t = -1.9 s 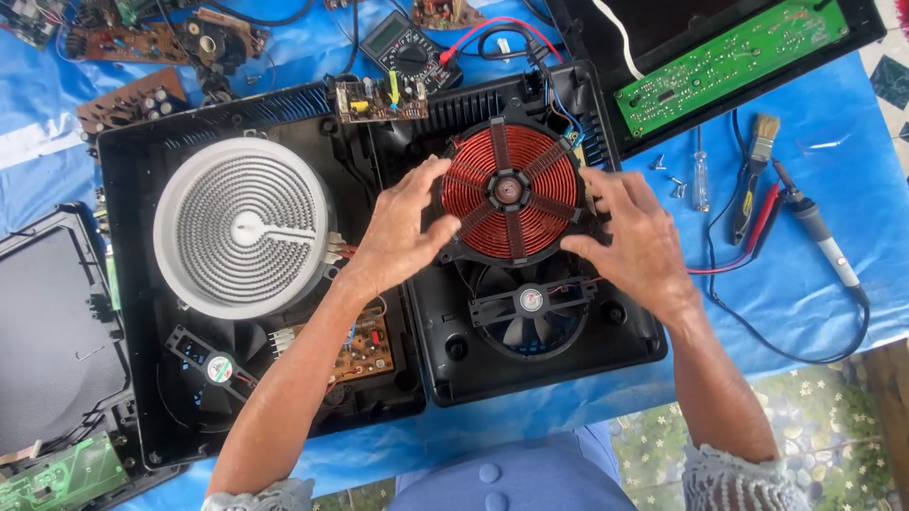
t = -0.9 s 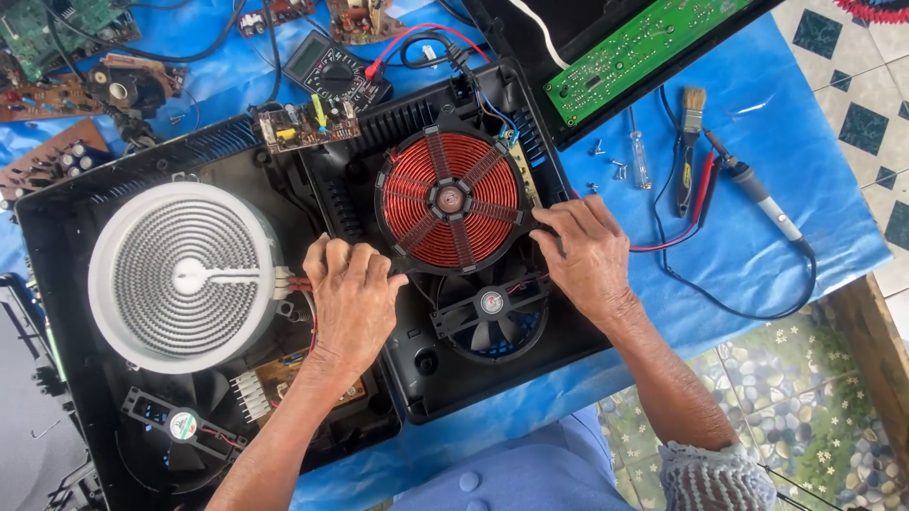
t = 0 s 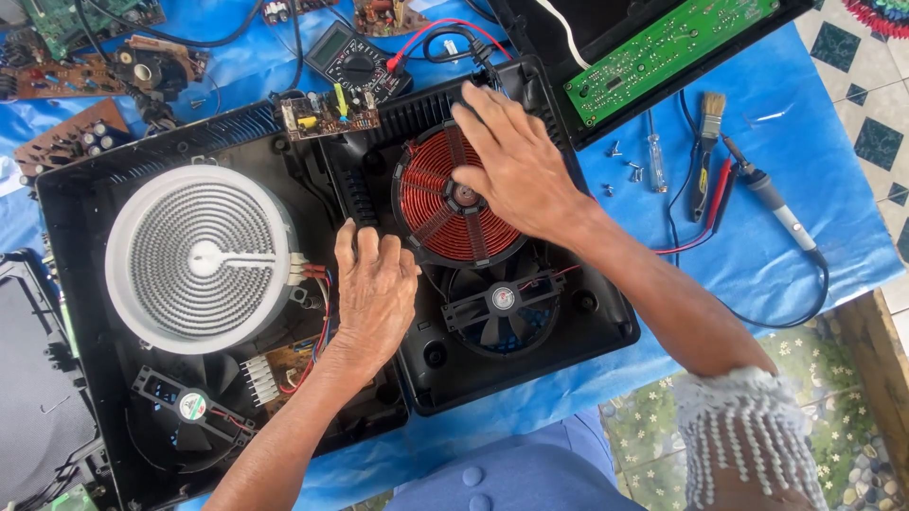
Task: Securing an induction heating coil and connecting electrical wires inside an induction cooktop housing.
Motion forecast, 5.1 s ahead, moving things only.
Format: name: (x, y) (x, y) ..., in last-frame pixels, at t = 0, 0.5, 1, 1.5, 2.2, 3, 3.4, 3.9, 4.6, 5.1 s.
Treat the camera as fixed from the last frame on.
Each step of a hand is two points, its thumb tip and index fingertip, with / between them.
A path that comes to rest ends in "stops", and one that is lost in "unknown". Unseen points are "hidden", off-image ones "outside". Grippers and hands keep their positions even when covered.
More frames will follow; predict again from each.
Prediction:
copper induction coil in black frame: (464, 194) (469, 199) (468, 200) (469, 202) (480, 199) (478, 201) stops
left hand: (404, 263)/(394, 264) (414, 270)/(400, 256) (413, 269)/(398, 256) (414, 269)/(401, 259) (451, 157)/(451, 142) (484, 104)/(480, 108) (486, 105)/(482, 108) (488, 106)/(483, 118) (488, 105)/(487, 110) (485, 104)/(492, 114)
right hand: (459, 172)/(460, 108) (453, 136)/(456, 105) (462, 134)/(460, 102) (464, 130)/(459, 105) (524, 196)/(551, 149) (543, 189)/(541, 154) (536, 192)/(544, 162) (526, 228)/(543, 168) (532, 231)/(545, 169) (533, 236)/(545, 173)

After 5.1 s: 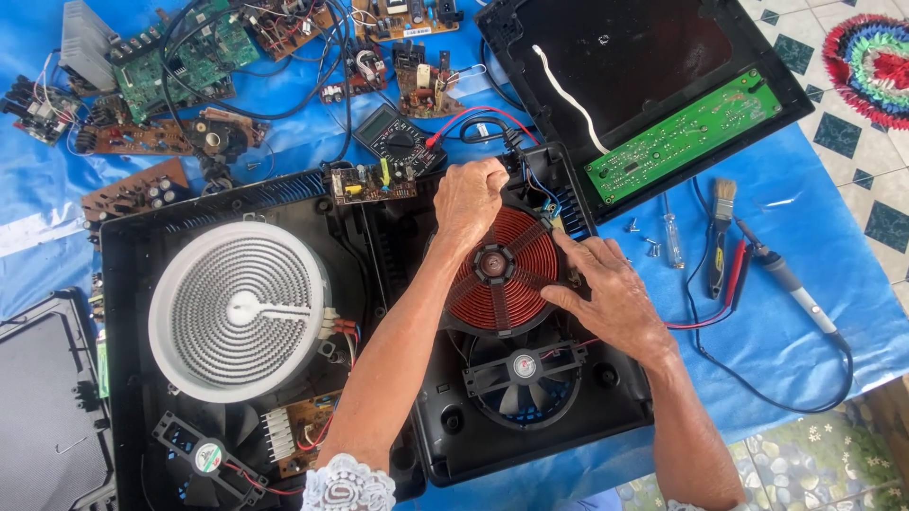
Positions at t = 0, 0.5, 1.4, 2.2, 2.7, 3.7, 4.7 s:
left hand: (500, 177)/(506, 185) (500, 179)/(507, 188) (501, 183)/(511, 190) (500, 186)/(510, 190) (501, 186)/(508, 191) (493, 186)/(503, 190) (461, 331)/(453, 261)
right hand: (543, 291)/(554, 236) (546, 299)/(555, 233) (552, 297)/(564, 244) (562, 294)/(563, 250) (557, 293)/(562, 249) (561, 290)/(563, 247) (556, 281)/(556, 241)

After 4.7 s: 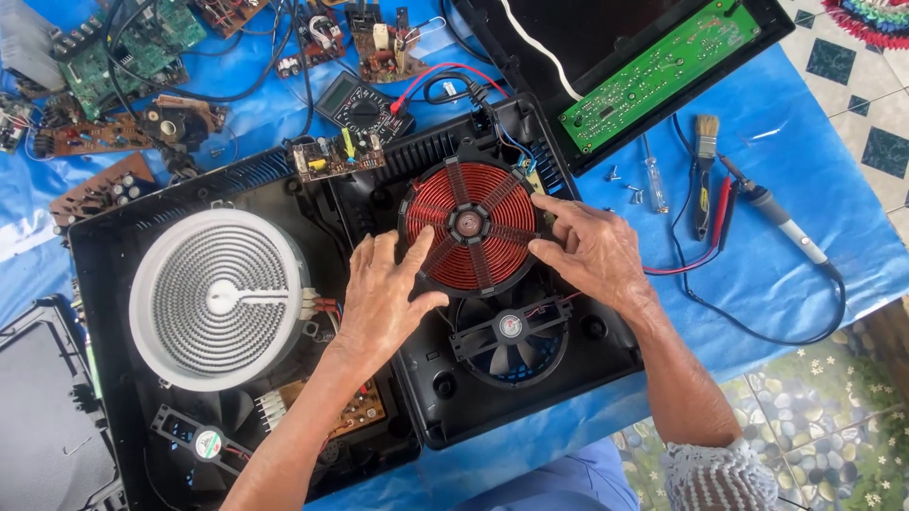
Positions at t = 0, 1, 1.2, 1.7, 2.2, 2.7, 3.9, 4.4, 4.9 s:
left hand: (445, 301)/(428, 230) (442, 291)/(431, 241) (440, 291)/(431, 240) (427, 292)/(416, 241) (426, 289)/(416, 239) (425, 292)/(417, 239) (424, 281)/(423, 239) (429, 290)/(438, 235) (434, 288)/(437, 238)
right hand: (538, 241)/(535, 198) (549, 259)/(538, 199) (549, 257)/(536, 202) (544, 264)/(534, 207) (543, 255)/(534, 201) (546, 255)/(537, 201) (556, 253)/(549, 226) (555, 250)/(560, 240) (549, 243)/(556, 247)

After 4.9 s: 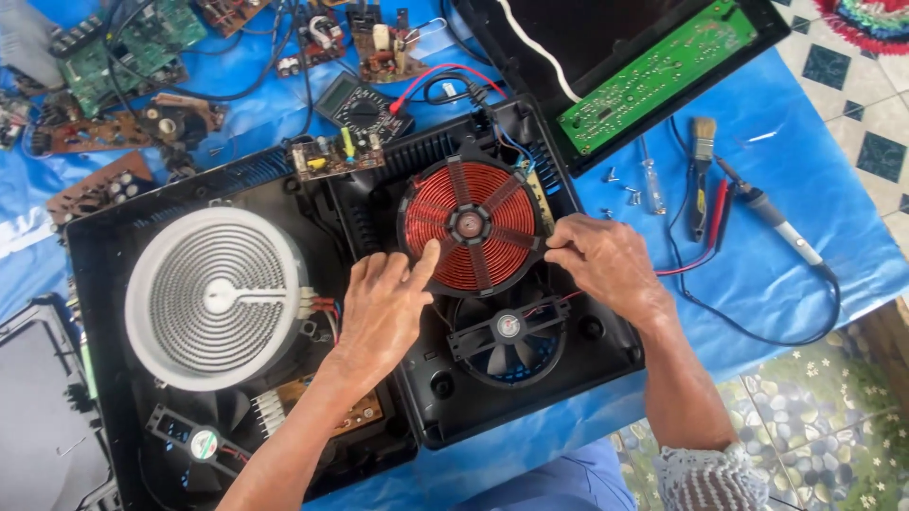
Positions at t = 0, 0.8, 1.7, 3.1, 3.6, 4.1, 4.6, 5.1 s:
copper induction coil in black frame: (469, 226) (464, 223) (437, 207) (448, 207) (446, 209) (438, 192) (390, 163) (381, 157)
left hand: (430, 294)/(433, 243) (461, 301)/(448, 215) (427, 242)/(422, 206) (432, 248)/(433, 211) (429, 249)/(430, 211) (412, 233)/(409, 201) (374, 192)/(374, 190) (362, 183)/(342, 167)
right hand: (546, 249)/(554, 253) (549, 249)/(543, 233) (464, 184)/(469, 176) (452, 237)/(470, 257) (475, 226)/(484, 263) (477, 208)/(463, 197) (517, 156)/(506, 146) (567, 149)/(556, 142)

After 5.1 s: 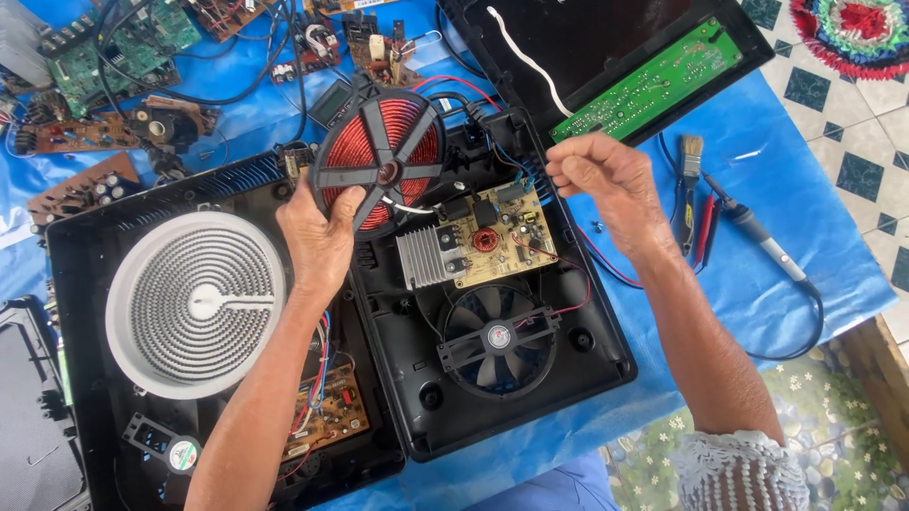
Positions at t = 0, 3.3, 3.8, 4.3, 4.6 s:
right hand: (563, 159)/(553, 153) (627, 222)/(620, 218) (627, 199)/(621, 196) (607, 193)/(604, 189) (605, 190)/(600, 191)

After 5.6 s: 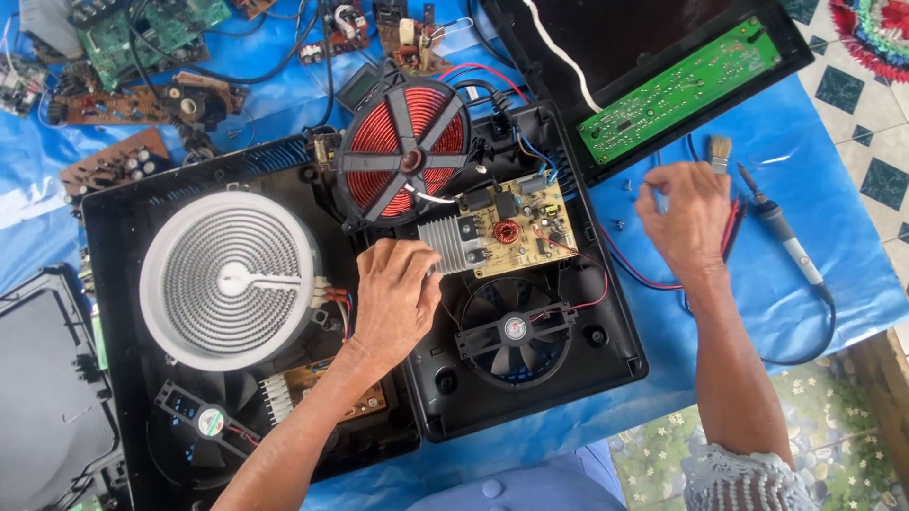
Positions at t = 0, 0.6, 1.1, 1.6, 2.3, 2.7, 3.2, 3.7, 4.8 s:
copper induction coil in black frame: (406, 153) (406, 153) (406, 153) (406, 153) (406, 153) (405, 145) (423, 145) (440, 147) (424, 146)
left hand: (439, 270)/(441, 257) (480, 282)/(500, 286) (481, 289)/(481, 292) (491, 269)/(497, 265) (406, 168)/(325, 110) (388, 150)/(363, 146) (413, 159)/(390, 167) (429, 170)/(411, 171) (406, 162)/(387, 161)
right hand: (644, 186)/(646, 180) (486, 274)/(487, 264) (488, 282)/(485, 279) (515, 273)/(523, 270) (674, 232)/(680, 226) (651, 237)/(654, 238) (648, 239)/(653, 235) (641, 234)/(644, 230) (554, 276)/(576, 203)

